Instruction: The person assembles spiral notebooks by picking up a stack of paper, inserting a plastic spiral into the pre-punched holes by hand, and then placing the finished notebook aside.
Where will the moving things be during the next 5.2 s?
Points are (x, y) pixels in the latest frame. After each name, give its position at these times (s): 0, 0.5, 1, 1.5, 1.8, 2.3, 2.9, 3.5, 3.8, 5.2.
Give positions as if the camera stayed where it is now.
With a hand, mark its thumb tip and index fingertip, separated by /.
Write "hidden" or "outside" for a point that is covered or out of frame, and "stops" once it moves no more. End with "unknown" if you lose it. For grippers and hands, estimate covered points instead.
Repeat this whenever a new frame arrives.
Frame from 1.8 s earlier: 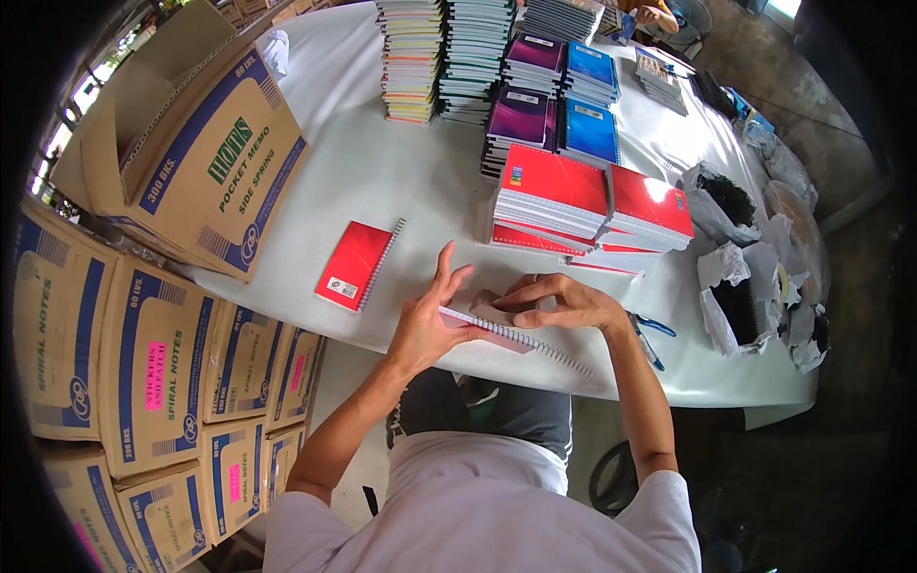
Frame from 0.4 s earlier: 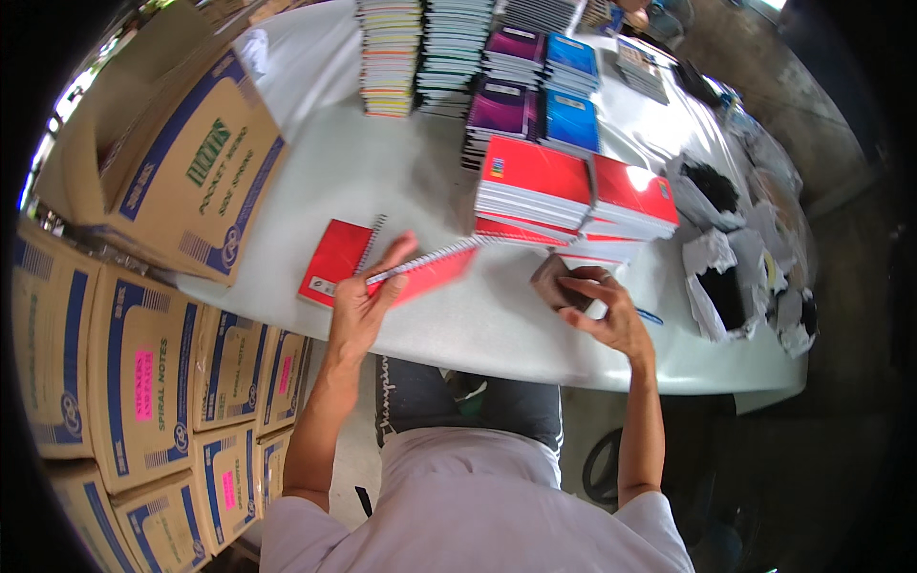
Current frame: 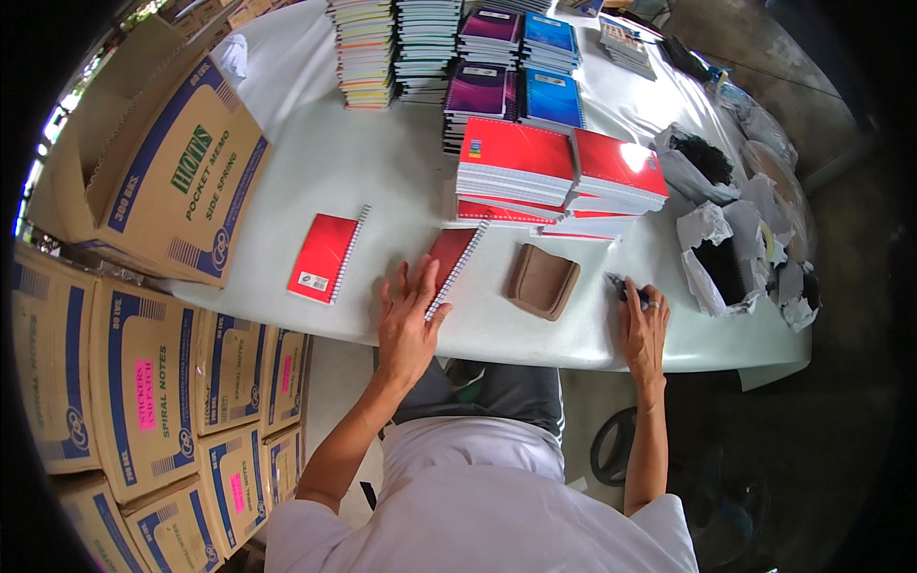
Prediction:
red pocket notebook: (450, 264) (453, 265) (376, 247) (351, 250) (315, 268) (328, 258) (315, 257) stops
blue-handled pliers: (628, 292) (468, 325) (605, 287) (624, 287) stops
spiral coil: (457, 269) (459, 265) (380, 252) (352, 246) (342, 268) (346, 258) stops
left hand: (448, 308)/(433, 259) (436, 314)/(436, 259) (370, 280)/(362, 233) (308, 252)/(332, 207) (314, 260)/(310, 228) (334, 247)/(326, 210) (417, 229)/(429, 187) (432, 218)/(441, 176) (430, 218)/(439, 175) (439, 212)/(448, 171)
right hand: (616, 310)/(624, 278) (471, 345)/(461, 310) (593, 298)/(594, 278) (392, 287)/(381, 248) (370, 300)/(348, 285) (495, 181)/(463, 156) (488, 183)/(462, 157) (486, 177)/(461, 156) stops

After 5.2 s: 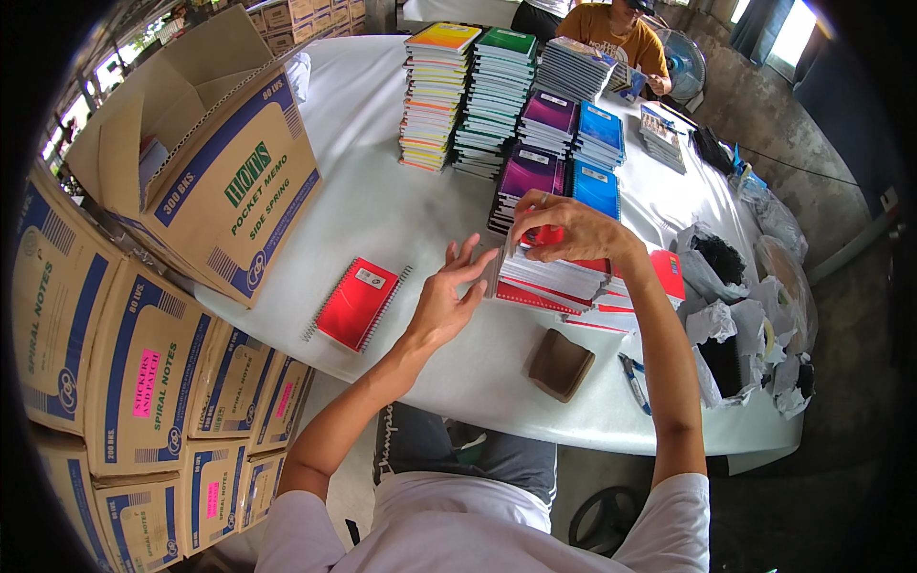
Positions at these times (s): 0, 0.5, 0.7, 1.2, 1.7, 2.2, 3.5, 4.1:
red pocket notebook: (562, 246) (556, 245) (555, 245) (557, 244) (557, 244) (554, 246) (474, 368) (473, 382)
left hand: (480, 287)/(496, 251) (505, 262)/(501, 228) (506, 260)/(500, 224) (507, 266)/(498, 227) (510, 265)/(499, 225) (524, 252)/(499, 206) (505, 380)/(523, 340) (504, 396)/(520, 357)
right hand: (530, 262)/(515, 244) (529, 266)/(514, 244) (528, 268)/(512, 245) (527, 268)/(512, 245) (527, 261)/(513, 243) (543, 234)/(537, 212) (601, 364)/(602, 347) (714, 338)/(718, 334)

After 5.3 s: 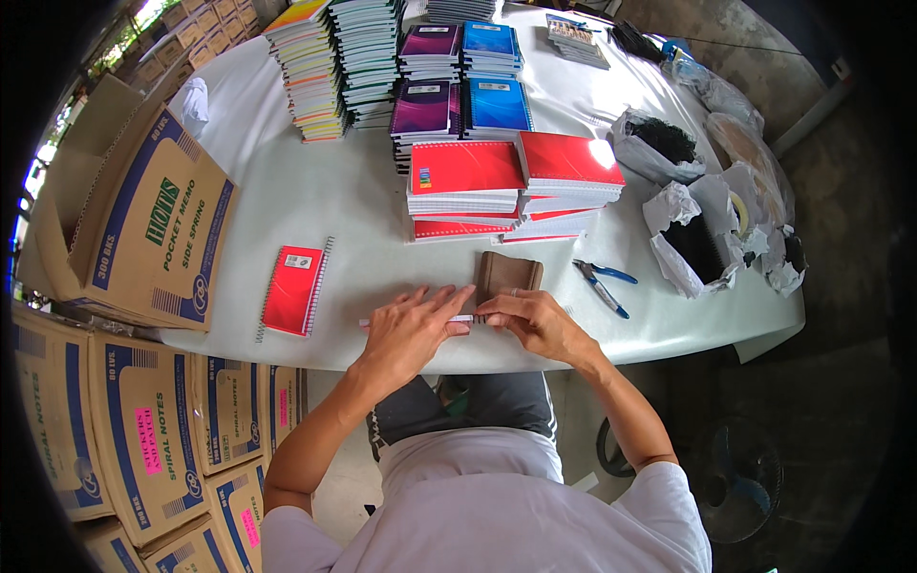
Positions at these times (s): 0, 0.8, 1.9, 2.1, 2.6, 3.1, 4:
red pocket notebook: (418, 319) (425, 328) (424, 311) (425, 307) (430, 306) (435, 306) (418, 284)
brown pad: (509, 281) (509, 281) (451, 288) (449, 285) (449, 276) (426, 282) (495, 282)
blue-handled pliers: (603, 282) (603, 282) (603, 282) (603, 282) (603, 282) (603, 282) (533, 303)
spiral coil: (499, 319) (490, 331) (486, 317) (478, 308) (464, 305) (448, 303) (425, 289)
left hand: (461, 330)/(467, 285) (455, 348)/(458, 311) (437, 323)/(429, 252) (437, 319)/(423, 240) (436, 307)/(380, 228) (427, 302)/(375, 237) (424, 321)/(408, 276)
right hand: (491, 323)/(481, 313) (496, 339)/(486, 314) (486, 297)/(467, 294) (481, 292)/(462, 287) (474, 277)/(456, 277) (442, 278)/(429, 274) (535, 320)/(529, 290)

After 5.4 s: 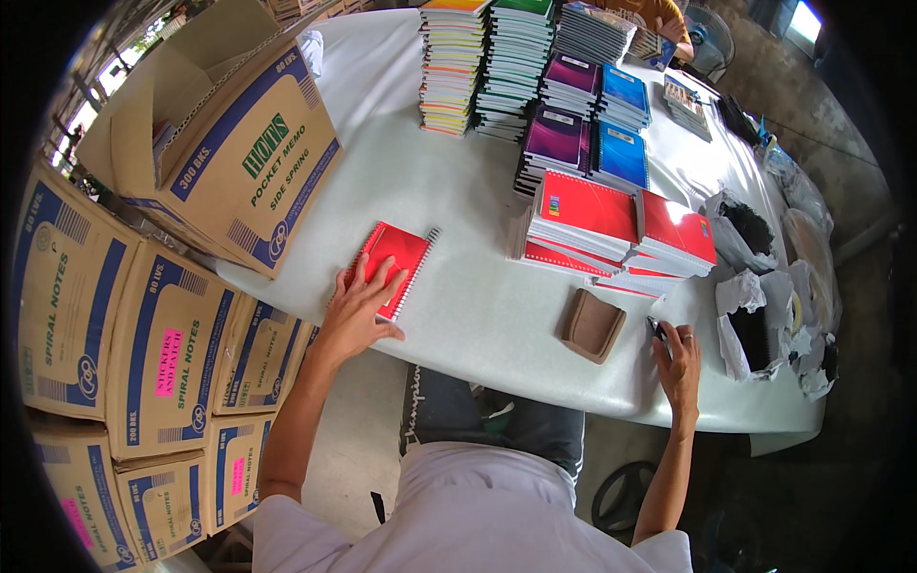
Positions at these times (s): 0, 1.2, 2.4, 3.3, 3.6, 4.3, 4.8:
red pocket notebook: (587, 208) (580, 207) (528, 344) (513, 341) (517, 343) (511, 333) (511, 331)
spiral coil: hidden hidden hidden hidden hidden (597, 339) (579, 346)
left hand: (397, 329)/(399, 266) (537, 219)/(534, 186) (526, 358)/(533, 282) (534, 357)/(546, 308) (539, 356)/(553, 307) (539, 349)/(559, 308) (542, 349)/(561, 307)
right hand: (662, 339)/(666, 321) (569, 197)/(571, 182) (538, 352)/(550, 344) (727, 317)/(735, 315) (769, 315)/(771, 298) (587, 346)/(583, 329) (581, 357)/(577, 342)

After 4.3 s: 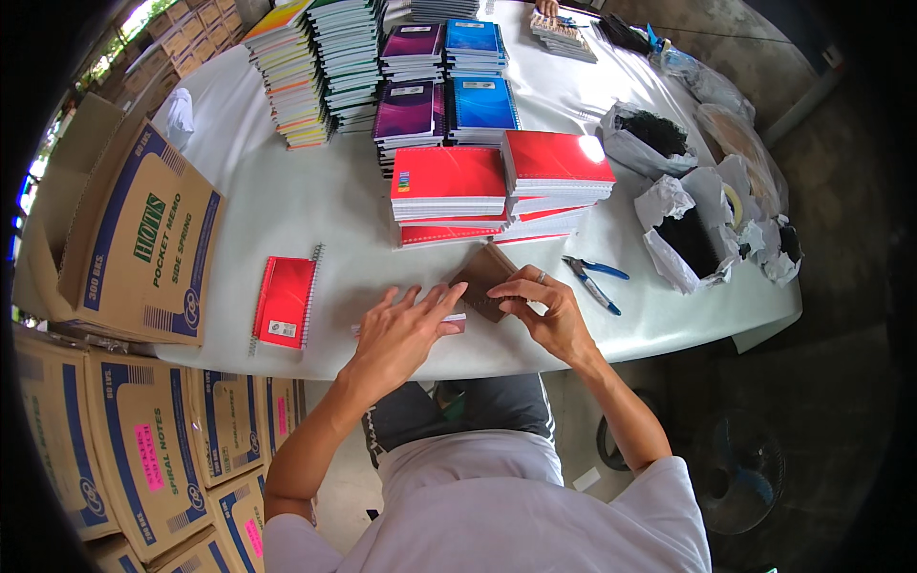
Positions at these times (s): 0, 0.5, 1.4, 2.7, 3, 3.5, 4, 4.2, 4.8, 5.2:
red pocket notebook: (415, 324) (414, 322) (413, 343) (419, 334) (412, 323) (420, 314) (404, 313) (417, 329) (421, 321) (407, 319)
brown pad: (487, 281) (487, 281) (485, 283) (468, 306) (446, 313) (443, 291) (443, 287) (451, 308) (458, 279) (454, 274)
spiral coil: (509, 301) (492, 314) (502, 339) (502, 340) (499, 335) (498, 316) (486, 303) (491, 327) (491, 306) (500, 302)
left hand: (452, 330)/(458, 282) (455, 329)/(459, 280) (457, 355)/(475, 319) (441, 344)/(427, 256) (427, 335)/(411, 259) (431, 325)/(415, 254) (419, 333)/(416, 288) (416, 343)/(414, 289) (418, 337)/(420, 294) (415, 333)/(418, 297)
right hand: (501, 311)/(489, 296) (498, 324)/(489, 310) (497, 314)/(491, 291) (490, 313)/(454, 299) (474, 308)/(448, 295) (463, 295)/(447, 285) (468, 295)/(450, 282) (469, 310)/(454, 301) (470, 306)/(462, 274) (438, 325)/(438, 308)

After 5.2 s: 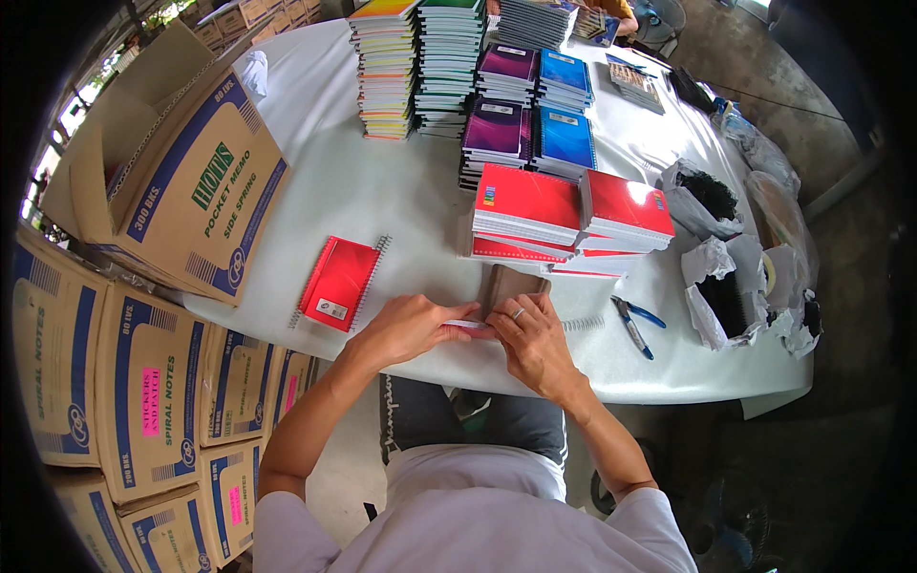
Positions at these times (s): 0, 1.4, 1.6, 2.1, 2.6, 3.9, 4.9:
red pocket notebook: (458, 327) (470, 357) (465, 343) (467, 338) (471, 330) (489, 324) (466, 304)
brown pad: (514, 292) (509, 298) (531, 301) (515, 334) (494, 317) (450, 295) (554, 309)
spiral coil: (552, 327) (509, 375) (530, 361) (540, 358) (528, 347) (503, 320) (475, 319)
left hand: (464, 340)/(473, 307) (456, 365)/(486, 333) (465, 351)/(483, 286) (472, 345)/(478, 272) (470, 340)/(447, 248) (466, 323)/(409, 257) (450, 336)/(443, 292)
right hand: (490, 338)/(493, 322) (522, 325)/(526, 297) (536, 331)/(520, 302) (537, 347)/(511, 328) (522, 338)/(501, 324) (474, 321)/(453, 297) (613, 332)/(634, 300)

